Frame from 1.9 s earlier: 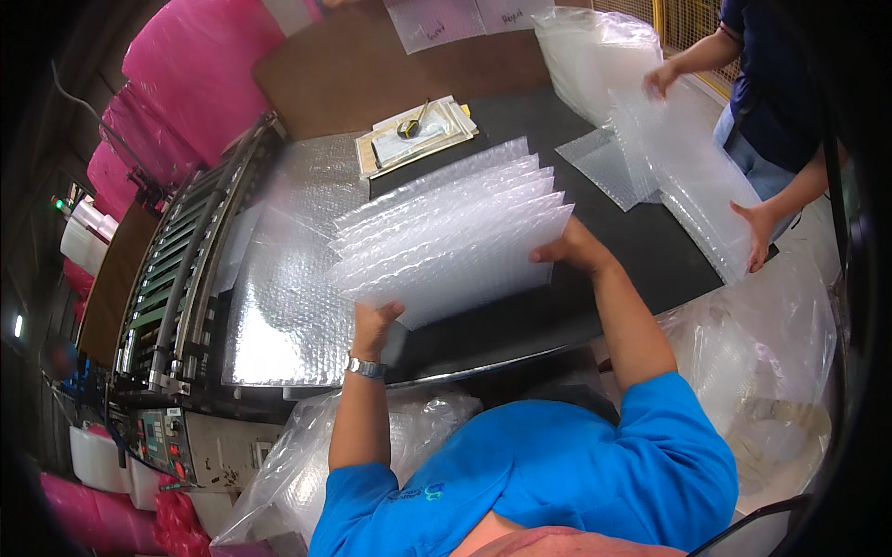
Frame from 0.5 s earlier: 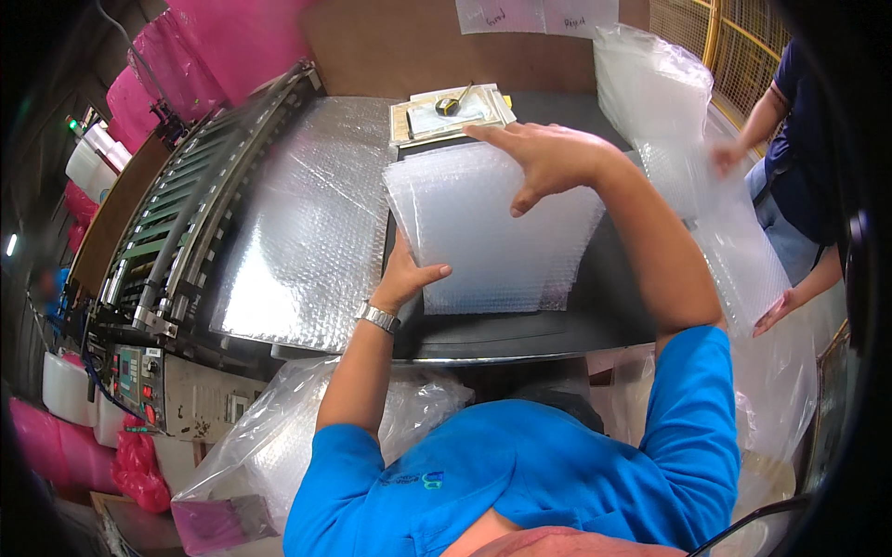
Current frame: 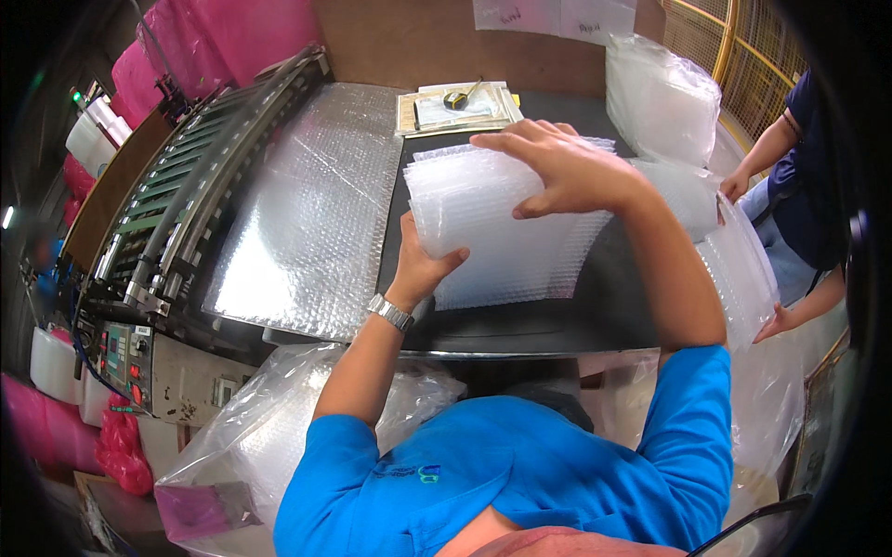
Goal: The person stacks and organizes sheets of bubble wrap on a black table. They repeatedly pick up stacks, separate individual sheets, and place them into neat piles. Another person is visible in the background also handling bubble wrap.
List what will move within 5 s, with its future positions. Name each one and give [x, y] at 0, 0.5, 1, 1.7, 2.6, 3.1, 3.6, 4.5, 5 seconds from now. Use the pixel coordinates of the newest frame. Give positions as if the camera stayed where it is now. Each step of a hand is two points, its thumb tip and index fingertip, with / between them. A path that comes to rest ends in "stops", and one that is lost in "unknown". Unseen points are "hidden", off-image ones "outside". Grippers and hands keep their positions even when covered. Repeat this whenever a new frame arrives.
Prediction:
stack of clear bubble wrap sheets: [505, 223] [515, 229] [461, 194] [453, 195] [371, 157] [361, 154] [456, 215] stops
left hand: [469, 254]/[430, 203] [483, 268]/[443, 216] [438, 255]/[394, 225] [435, 269]/[383, 237] [313, 219]/[342, 199] [316, 216]/[343, 196] [435, 275]/[393, 244] [430, 279]/[384, 252] [431, 281]/[386, 251]
right hand: [532, 210]/[482, 139] [513, 238]/[488, 159] [569, 216]/[582, 184] [539, 273]/[543, 253] stops

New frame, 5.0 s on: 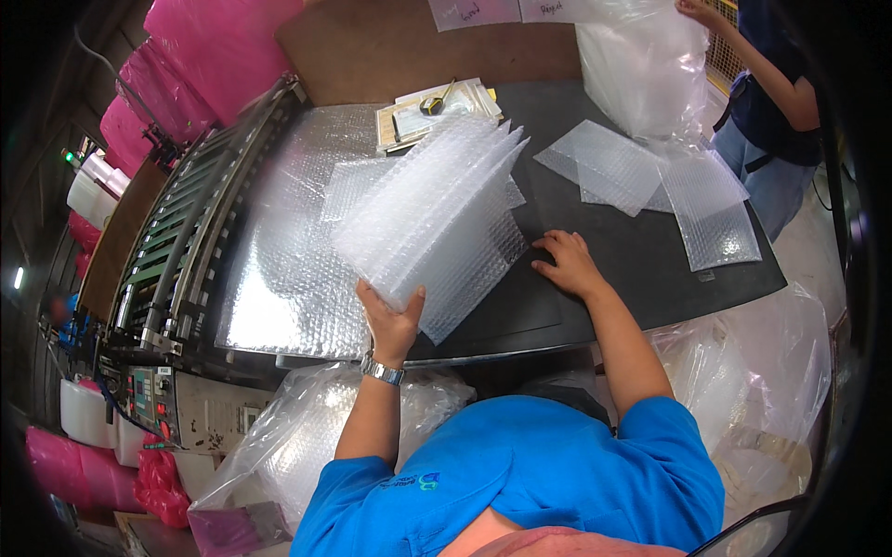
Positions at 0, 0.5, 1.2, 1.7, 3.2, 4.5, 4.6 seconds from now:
stack of clear bubble wrap sheets: [432, 223] [362, 292] [297, 413] [395, 286] hidden hidden hidden
left hand: [421, 291]/[374, 269] [315, 372]/[307, 343] [264, 474]/[268, 466] [341, 356]/[357, 329] [277, 399]/[255, 384] [318, 380]/[316, 376] [318, 386]/[316, 382]
right hand: [537, 265]/[537, 245] [542, 264]/[540, 243] [547, 258]/[542, 238] [519, 367]/[491, 289] [538, 321]/[539, 287] [415, 364]/[398, 320] [416, 364]/[399, 319]

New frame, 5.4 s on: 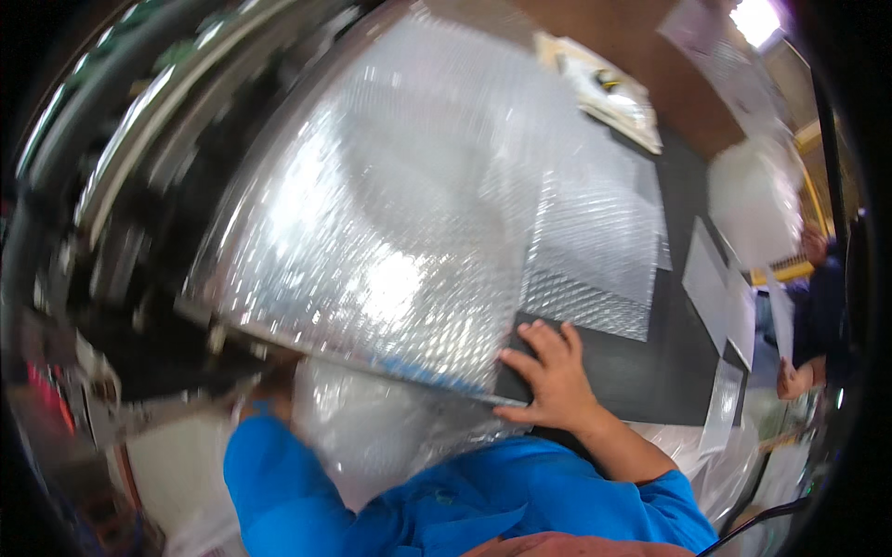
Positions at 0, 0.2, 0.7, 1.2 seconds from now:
left hand: [301, 326]/[293, 317] [297, 326]/[289, 317] [303, 330]/[294, 322] [279, 329]/[269, 317]

